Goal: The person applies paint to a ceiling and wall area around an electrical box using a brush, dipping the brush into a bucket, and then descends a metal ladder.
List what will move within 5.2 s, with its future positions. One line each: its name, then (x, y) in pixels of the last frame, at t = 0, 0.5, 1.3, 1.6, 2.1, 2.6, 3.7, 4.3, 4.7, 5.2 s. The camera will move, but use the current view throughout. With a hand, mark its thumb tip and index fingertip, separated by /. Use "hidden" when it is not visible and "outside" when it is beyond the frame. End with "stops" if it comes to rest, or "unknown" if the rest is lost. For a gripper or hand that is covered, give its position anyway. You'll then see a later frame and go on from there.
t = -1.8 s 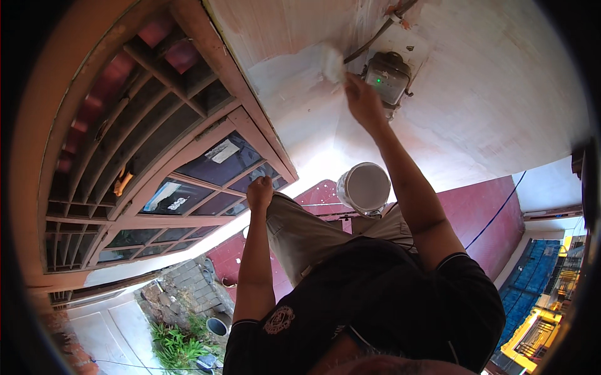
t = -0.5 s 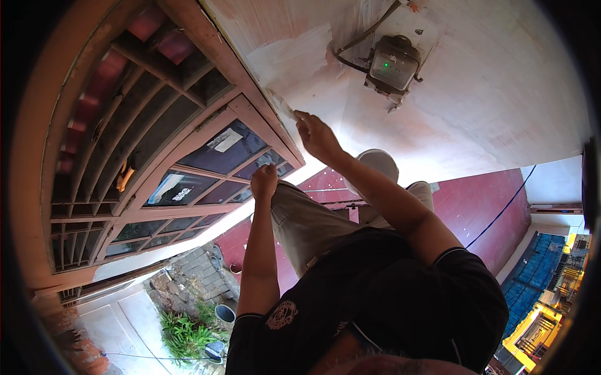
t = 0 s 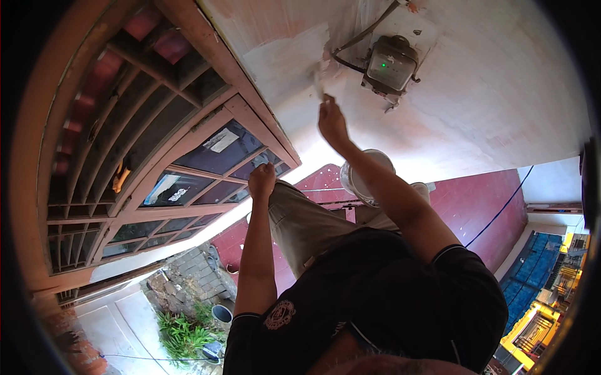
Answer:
wide paintbrush coated in white paint: (319, 86) (332, 83) (323, 101) (346, 86) (351, 84) (281, 120) (287, 129) (378, 170) (365, 171) (376, 170)
right hand: (321, 104)/(325, 94) (330, 101)/(334, 93) (328, 115)/(333, 106) (344, 99)/(350, 93) (345, 98)/(351, 91) (289, 135)/(292, 123) (305, 140)/(305, 132) (381, 170)/(386, 171) (362, 169)/(366, 172) (382, 168)/(385, 171)

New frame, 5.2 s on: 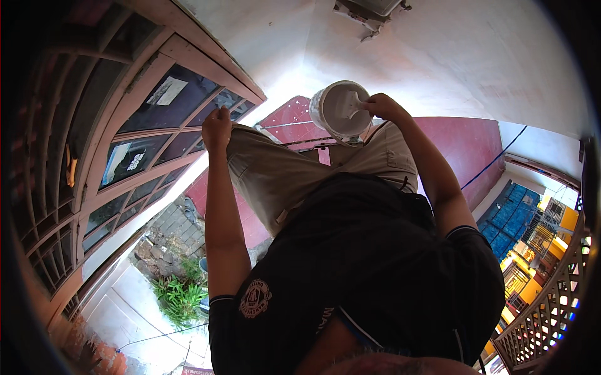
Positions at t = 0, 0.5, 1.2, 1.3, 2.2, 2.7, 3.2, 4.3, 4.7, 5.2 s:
wide paintbrush coated in white paint: (353, 104) (359, 106) outside outside outside outside outside outside outside outside
right hand: (361, 102)/(364, 105) (386, 113)/(379, 112) outside outside outside outside (232, 4)/outside outside outside outside

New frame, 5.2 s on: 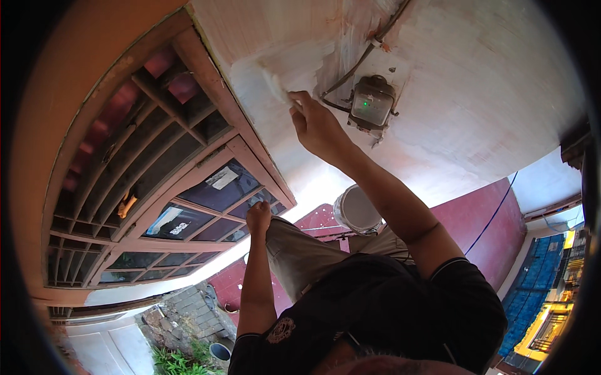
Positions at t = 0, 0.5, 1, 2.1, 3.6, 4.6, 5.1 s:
wide paintbrush coated in white paint: (280, 91) (352, 58) (338, 71) (331, 82) (317, 56) (309, 44) (323, 65)
right hand: (296, 104)/(297, 91) (352, 75)/(356, 66) (337, 89)/(342, 78) (327, 99)/(334, 90) (320, 81)/(323, 69) (307, 74)/(314, 62) (336, 80)/(339, 71)

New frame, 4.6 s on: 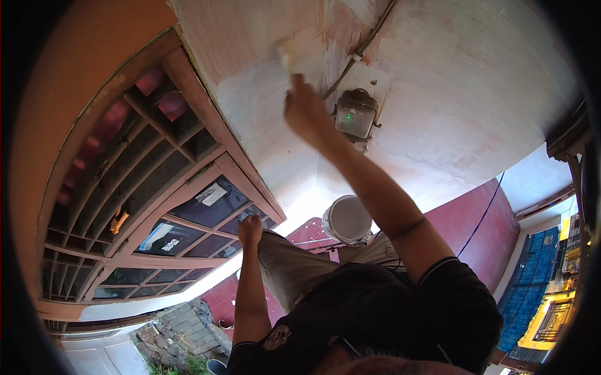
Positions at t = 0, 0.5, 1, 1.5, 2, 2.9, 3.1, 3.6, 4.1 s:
wide paintbrush coated in white paint: (290, 62) (304, 81) (247, 145) (322, 86) (293, 163) (340, 212) (341, 213) (343, 215) (357, 214)
right hand: (290, 91)/(295, 79) (318, 95)/(320, 87) (263, 154)/(263, 139) (324, 105)/(328, 95) (314, 175)/(312, 167) (343, 215)/(346, 216) (343, 220)/(345, 221) (349, 217)/(350, 220) (371, 210)/(369, 214)

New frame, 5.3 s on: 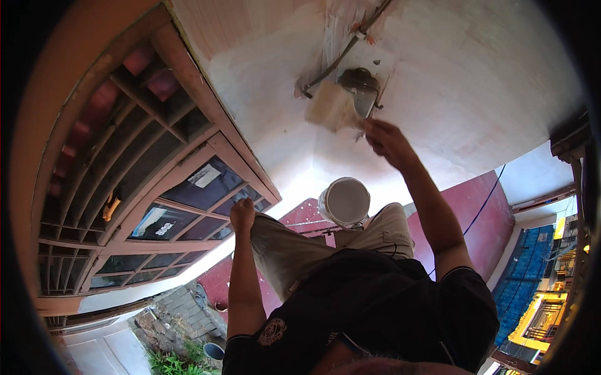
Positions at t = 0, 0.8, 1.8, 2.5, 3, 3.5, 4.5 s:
wide paintbrush coated in white paint: (336, 110) (291, 25) (292, 23) (309, 19) (244, 33) (230, 37) (241, 44)
right hand: (369, 123)/(362, 121) (311, 39)/(312, 29) (300, 45)/(303, 37) (332, 32)/(331, 23) (283, 38)/(282, 27) (269, 40)/(267, 27) (271, 52)/(269, 39)

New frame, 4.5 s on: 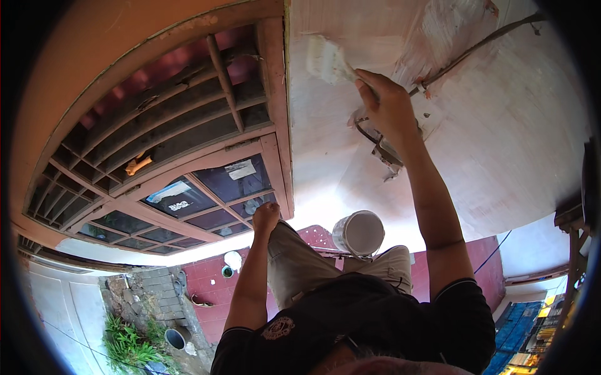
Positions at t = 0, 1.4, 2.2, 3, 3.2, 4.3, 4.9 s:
wide paintbrush coated in white paint: (335, 64) (334, 10) (322, 39) (322, 72) (317, 100) (322, 116) (315, 121)
right hand: (358, 80)/(358, 68) (361, 29)/(362, 18) (349, 62)/(351, 48) (341, 95)/(342, 82) (336, 121)/(336, 109) (336, 143)/(338, 127) (329, 145)/(331, 132)

